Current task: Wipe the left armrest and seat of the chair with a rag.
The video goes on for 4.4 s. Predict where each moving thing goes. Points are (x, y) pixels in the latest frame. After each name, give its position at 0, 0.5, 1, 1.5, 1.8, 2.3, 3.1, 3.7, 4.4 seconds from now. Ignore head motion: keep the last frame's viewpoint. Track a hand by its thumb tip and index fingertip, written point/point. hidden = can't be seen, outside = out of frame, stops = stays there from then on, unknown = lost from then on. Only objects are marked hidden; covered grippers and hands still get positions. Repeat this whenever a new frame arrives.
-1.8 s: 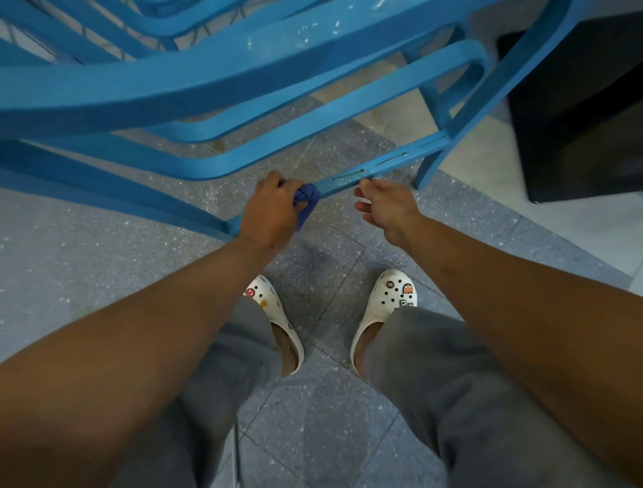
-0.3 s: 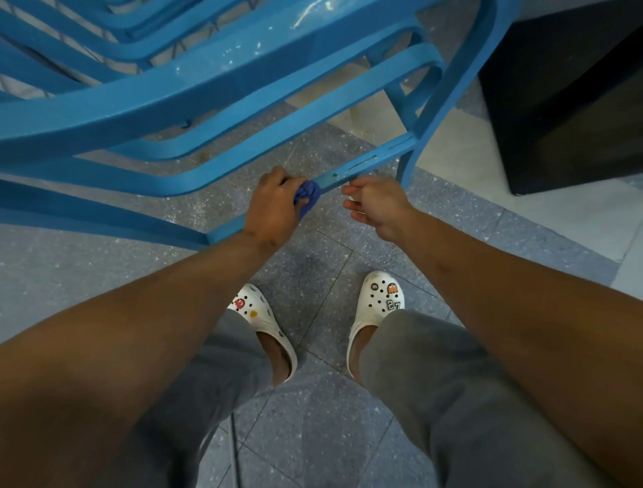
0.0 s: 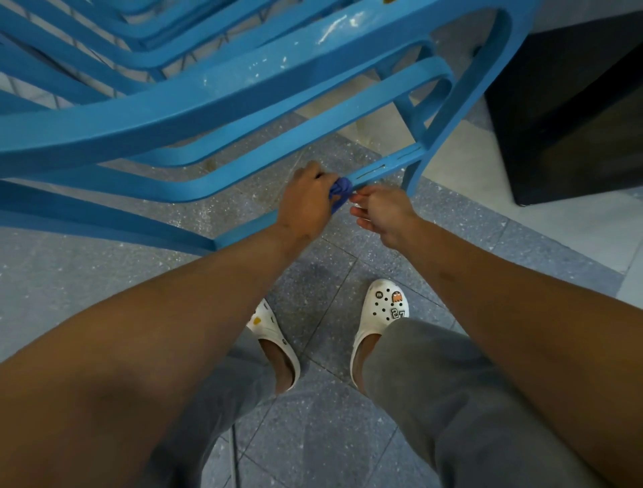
blue-purple rag: (341, 190) (333, 195) (357, 179) (373, 178) (340, 185) (350, 180) (399, 172) (305, 138) (356, 101)
left hand: (328, 201)/(325, 192) (320, 202)/(321, 191) (354, 184)/(359, 174) (311, 222)/(310, 185) (301, 211)/(307, 191) (300, 206)/(307, 191) (303, 205)/(306, 193) (304, 205)/(308, 196) (298, 208)/(307, 194)
right hand: (363, 195)/(353, 190) (377, 193)/(368, 186) (372, 168)/(358, 190) (365, 180)/(384, 177) (335, 184)/(347, 188) (349, 180)/(354, 186) (397, 149)/(396, 156) (298, 138)/(302, 138) (352, 99)/(350, 109)

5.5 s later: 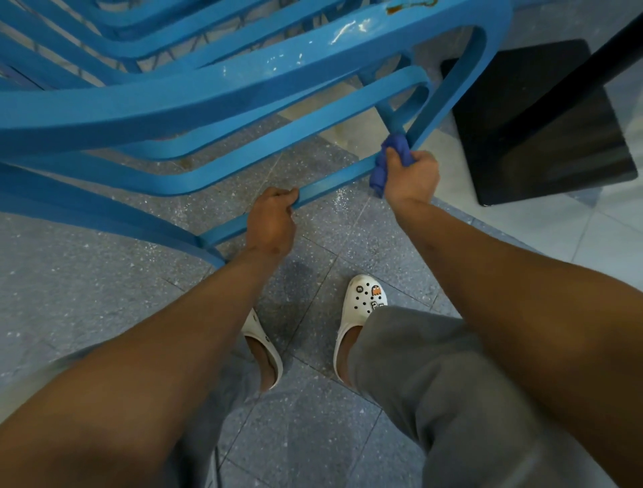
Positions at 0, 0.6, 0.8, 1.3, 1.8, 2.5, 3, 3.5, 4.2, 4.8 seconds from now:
blue-purple rag: (389, 159) (345, 167) (326, 172) (252, 66) (223, 83) (340, 28) (396, 14) (305, 100) (345, 118) (226, 118)
blue slatted armchair: (231, 86) (231, 86) (231, 86) (156, 17) (162, 12) (174, 16) (183, 18) (183, 28) (178, 46) (173, 52)
left hand: (281, 211)/(291, 190) (303, 211)/(300, 184) (256, 191)/(256, 151) (145, 103)/outside (152, 102)/outside (156, 97)/(137, 30) (211, 79)/(199, 34) (250, 89)/(221, 42) (210, 148)/(204, 110) (215, 148)/(170, 46)
right hand: (393, 150)/(398, 160) (342, 149)/(353, 150) (313, 149)/(331, 127) (230, 66)/(231, 46) (205, 88)/(196, 55) (312, 17)/outside (369, 2)/outside (290, 109)/(289, 66) (320, 126)/(318, 74) (207, 111)/(218, 94)

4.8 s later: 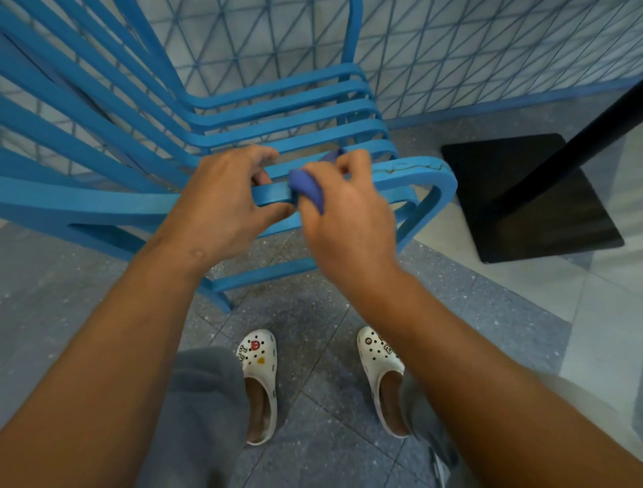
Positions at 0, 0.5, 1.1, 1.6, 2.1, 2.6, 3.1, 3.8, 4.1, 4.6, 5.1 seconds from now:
blue-purple rag: (307, 186) (347, 192) (388, 175) (398, 168) (399, 174) (387, 180) (405, 176) (439, 166) (411, 174) (462, 167) (433, 158)
blue slatted armchair: (246, 139) (252, 136) (269, 134) (271, 134) (264, 137) (267, 136) (270, 134) (266, 136) (267, 136) (272, 133) (273, 134)
left hand: (297, 203)/(278, 147) (331, 197)/(319, 160) (353, 183)/(347, 157) (349, 183)/(344, 156) (348, 183)/(344, 158) (349, 184)/(345, 158) (353, 186)/(345, 163) (352, 186)/(343, 160) (351, 186)/(344, 161) (354, 187)/(342, 159) (375, 188)/(345, 164)
right hand: (300, 182)/(303, 173) (338, 194)/(338, 175) (380, 170)/(378, 154) (388, 165)/(384, 152) (384, 174)/(382, 153) (375, 182)/(374, 160) (389, 175)/(388, 157) (430, 159)/(428, 144) (399, 173)/(398, 157) (452, 158)/(443, 146) (407, 160)/(410, 145)

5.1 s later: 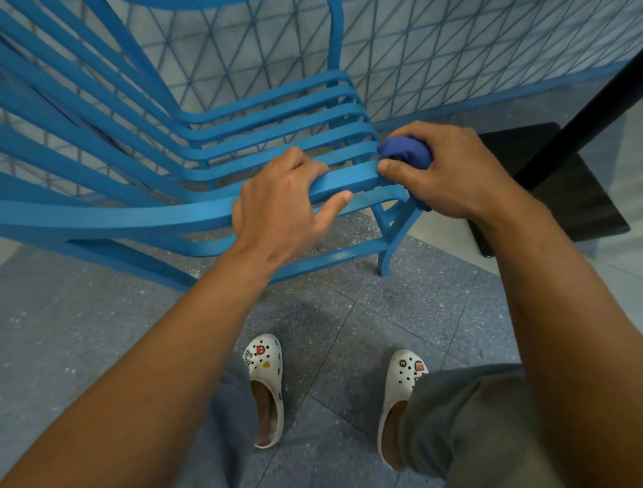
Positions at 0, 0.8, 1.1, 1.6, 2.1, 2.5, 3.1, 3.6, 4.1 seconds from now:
blue-purple rag: (406, 156) (400, 238) (363, 231) (382, 227) (405, 246) (387, 245) (358, 280) (254, 259) (255, 274)
blue slatted armchair: (251, 144) (282, 153) (307, 140) (312, 148) (323, 162) (315, 160) (326, 165) (321, 166) (299, 186)
left hand: (351, 189)/(324, 168) (330, 210)/(316, 226) (302, 171)/(277, 201) (299, 194)/(289, 196) (315, 227)/(302, 247) (285, 206)/(256, 194) (258, 218)/(243, 197) (195, 191)/(201, 178) (193, 248)/(192, 219)
right hand: (380, 160)/(384, 146) (366, 262)/(400, 244) (327, 244)/(372, 239) (361, 182)/(355, 196) (373, 254)/(376, 246) (352, 239)/(351, 239) (317, 272)/(340, 273) (225, 247)/(243, 242) (233, 237)/(246, 259)

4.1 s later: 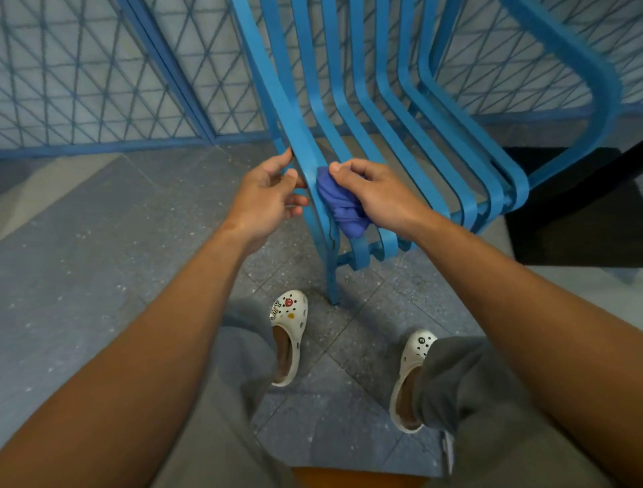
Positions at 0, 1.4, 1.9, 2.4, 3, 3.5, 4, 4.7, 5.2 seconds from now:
blue-purple rag: (342, 202) (346, 206) (351, 222) (348, 226) (348, 240) (347, 234) (346, 235) (347, 252) (345, 250)
blue slatted armchair: (392, 136) (393, 161) (393, 169) (392, 169) (392, 165) (391, 164) (392, 168) (395, 179) (393, 176)
left hand: (293, 173)/(293, 150) (306, 184)/(295, 163) (315, 207)/(322, 212) (316, 212)/(324, 216) (312, 201)/(325, 214) (306, 204)/(323, 214) (315, 221)/(326, 228) (321, 234)/(328, 233) (325, 234)/(327, 231)
right hand: (332, 167)/(337, 189) (325, 200)/(336, 195) (329, 222)/(338, 208) (326, 224)/(339, 213) (326, 249)/(341, 233) (325, 243)/(341, 227) (326, 250)/(340, 230) (326, 259)/(341, 246) (325, 261)/(340, 247)

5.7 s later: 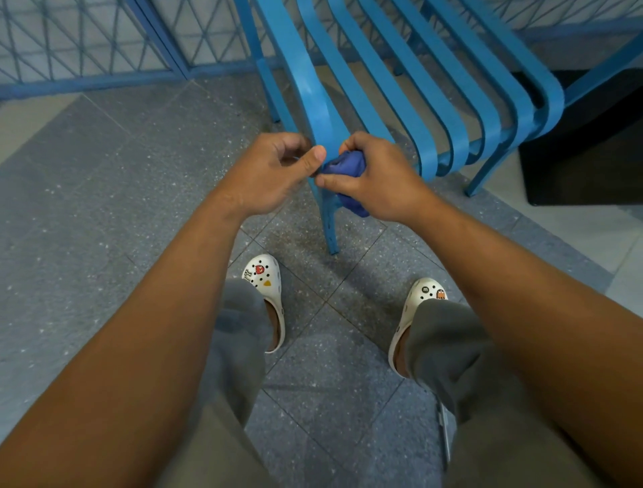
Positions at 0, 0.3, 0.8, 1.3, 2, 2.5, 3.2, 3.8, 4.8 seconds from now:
blue-purple rag: (346, 175) (353, 222) (319, 211) (307, 210) (301, 223) (309, 227) (313, 226) (310, 225) (324, 235)
blue slatted armchair: (410, 78) (412, 92) (407, 126) (407, 133) (410, 140) (405, 148) (400, 147) (396, 149) (390, 150)
left hand: (320, 153)/(325, 162) (325, 177)/(328, 167) (321, 178)/(319, 172) (320, 179)/(319, 173) (325, 185)/(323, 174) (329, 197)/(325, 184) stops
right hand: (318, 184)/(342, 168) (340, 203)/(354, 213) (333, 197)/(336, 203) (329, 203)/(323, 212) (323, 213)/(312, 214) (324, 217)/(321, 221) (330, 218)/(323, 217) (328, 213)/(323, 209) (337, 224)/(333, 228)

